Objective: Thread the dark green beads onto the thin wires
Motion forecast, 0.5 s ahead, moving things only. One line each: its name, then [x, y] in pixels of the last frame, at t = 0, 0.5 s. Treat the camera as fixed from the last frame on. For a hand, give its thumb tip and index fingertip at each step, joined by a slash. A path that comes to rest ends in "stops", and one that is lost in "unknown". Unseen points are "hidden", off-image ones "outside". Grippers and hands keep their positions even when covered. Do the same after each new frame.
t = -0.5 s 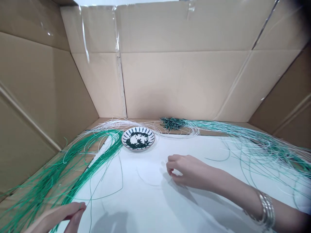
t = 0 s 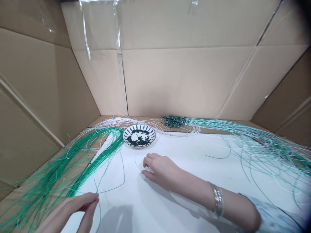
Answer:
thin white wire: [142, 172] [147, 166]
right hand: [145, 173]/[146, 169] [143, 163]/[146, 164]

